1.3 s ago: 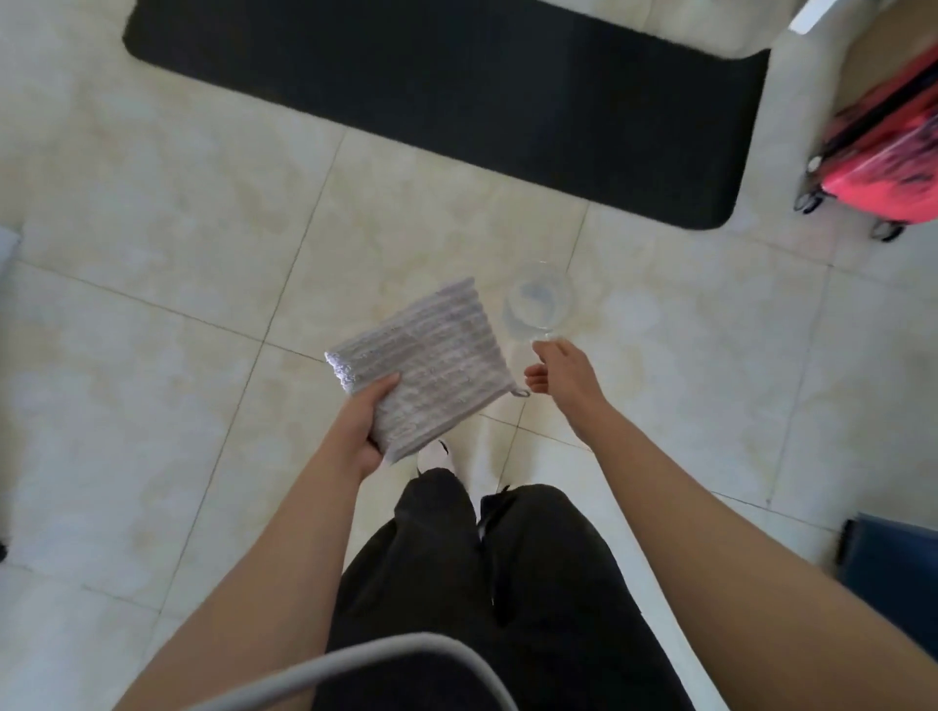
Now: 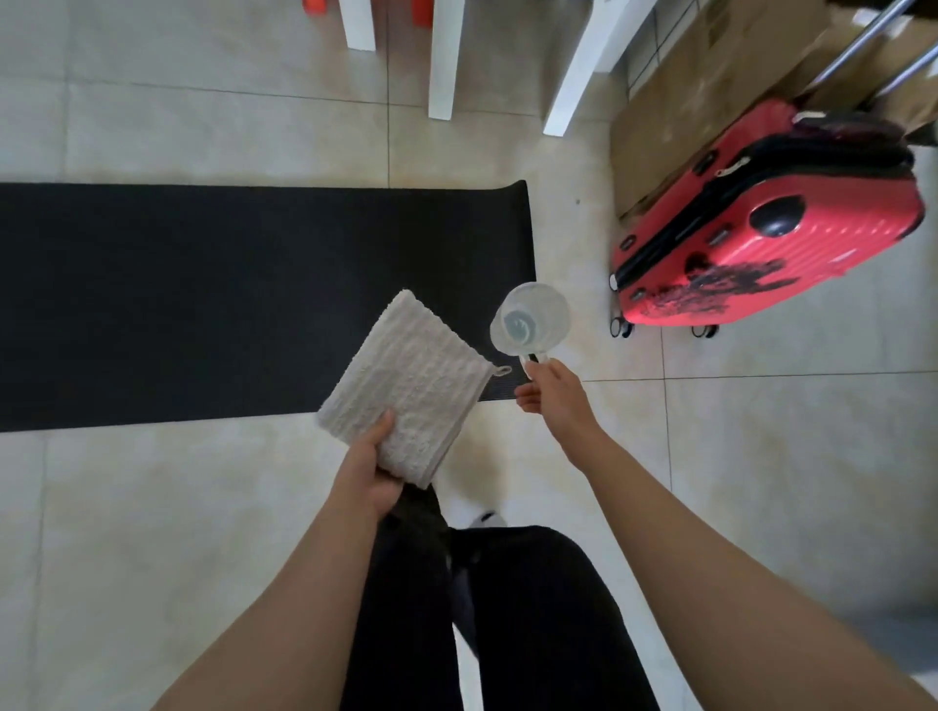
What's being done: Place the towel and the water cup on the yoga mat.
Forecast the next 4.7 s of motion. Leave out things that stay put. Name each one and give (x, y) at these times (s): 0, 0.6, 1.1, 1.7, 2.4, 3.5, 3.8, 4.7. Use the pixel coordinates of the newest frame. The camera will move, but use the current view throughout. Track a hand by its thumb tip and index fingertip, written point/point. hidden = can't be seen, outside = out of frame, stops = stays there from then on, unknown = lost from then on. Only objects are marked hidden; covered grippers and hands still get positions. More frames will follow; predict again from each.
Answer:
folded light gray towel: (407, 387) (475, 312) (498, 319) (503, 326) stops
clear water cup with handle: (531, 321) (520, 216) (511, 221) stops
left hand: (402, 414)/(404, 410) (482, 326)/(472, 330) (506, 336)/(505, 329) (508, 335)/(518, 347) (506, 301)/(504, 299) (502, 311)/(486, 293) (467, 294)/(464, 290) (425, 396)/(436, 363)
right hand: (528, 362)/(525, 379) (523, 241)/(523, 247) (512, 240)/(510, 242) (513, 244)/(509, 246) (511, 242)/(511, 240) (517, 257)/(532, 249) (505, 274)/(509, 276) (524, 324)/(535, 312)

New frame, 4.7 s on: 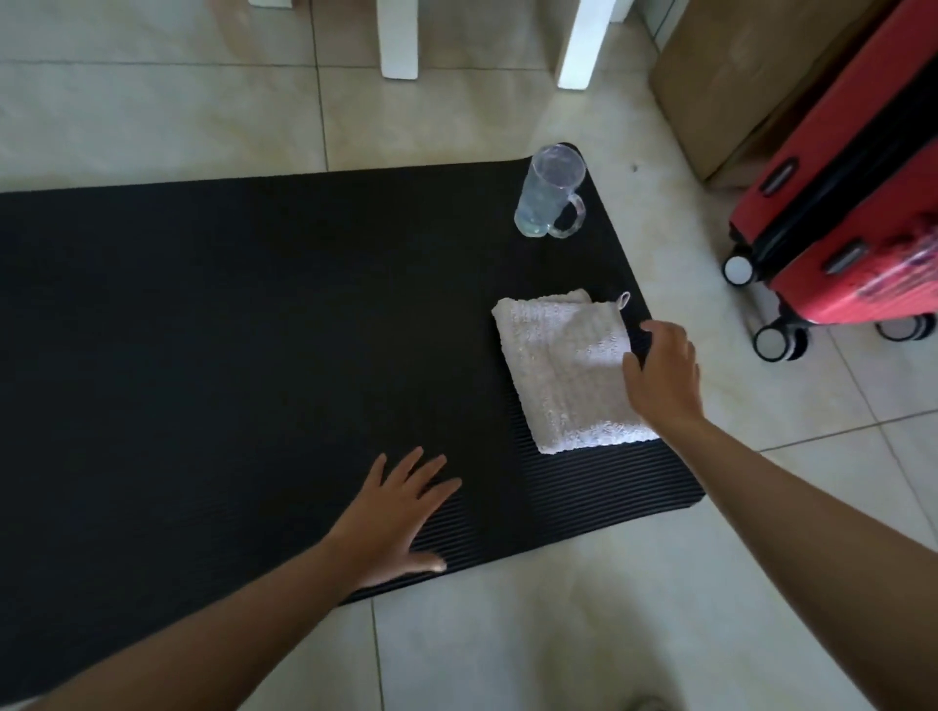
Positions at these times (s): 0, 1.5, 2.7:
left hand: (446, 556)/(458, 470) (463, 585)/(469, 537) (273, 676)/(299, 693)
right hand: (632, 354)/(647, 328) (674, 415)/(683, 387) (632, 530)/(580, 497)

